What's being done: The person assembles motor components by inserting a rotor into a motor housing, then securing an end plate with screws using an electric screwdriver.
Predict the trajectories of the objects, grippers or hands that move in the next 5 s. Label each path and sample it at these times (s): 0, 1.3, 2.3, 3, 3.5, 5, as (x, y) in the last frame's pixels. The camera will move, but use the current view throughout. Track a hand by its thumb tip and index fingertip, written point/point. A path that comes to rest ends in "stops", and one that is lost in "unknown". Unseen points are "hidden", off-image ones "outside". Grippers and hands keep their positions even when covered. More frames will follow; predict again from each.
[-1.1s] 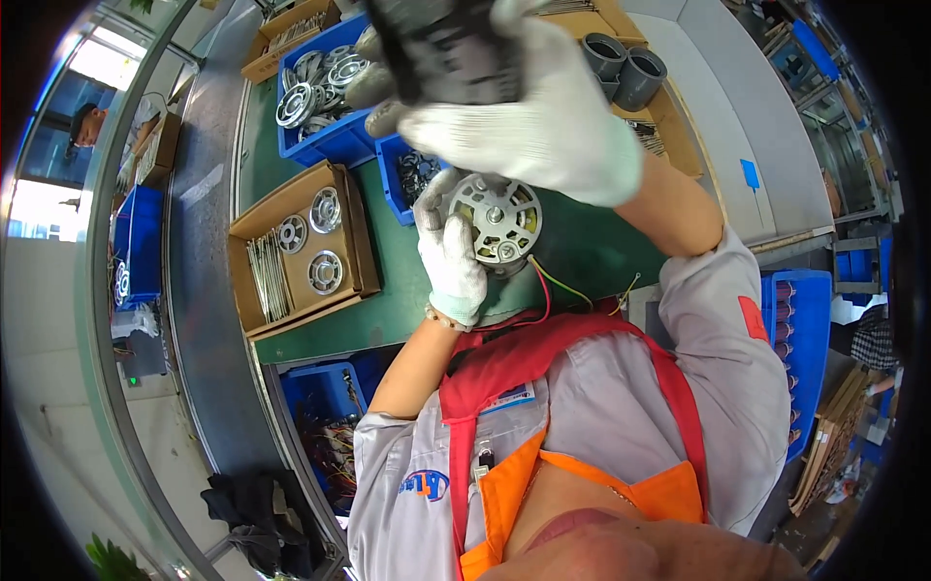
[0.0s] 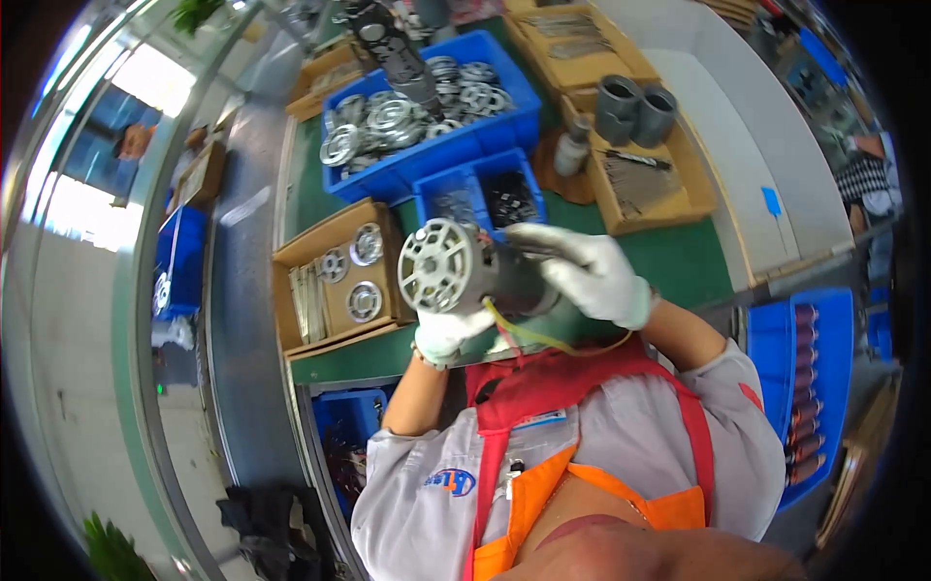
assembled motor with wires: (465, 270) (233, 286) (241, 274) stops
black electric screwdriver: (393, 55) (422, 124) (369, 108) stops
gray cylindrical support fixture: (540, 295) (540, 295) (540, 295) (540, 295) (547, 287) (463, 359)
small white bottle: (573, 147) (573, 147) (573, 147) (693, 180) (676, 184) (676, 184)
brown cloth pad: (563, 173) (563, 173) (563, 173) (563, 173) (549, 158) (580, 248)
left hand: (499, 314)/(461, 238) (257, 292)/(229, 290) (182, 300)/(177, 301) (246, 343)/(237, 334) (558, 314)/(551, 256) (474, 386)/(450, 314)
right hand: (547, 271)/(521, 232) (460, 226)/(455, 196) (601, 189)/(604, 184) (689, 160)/(709, 149) (553, 148)/(557, 136) (547, 253)/(557, 226)

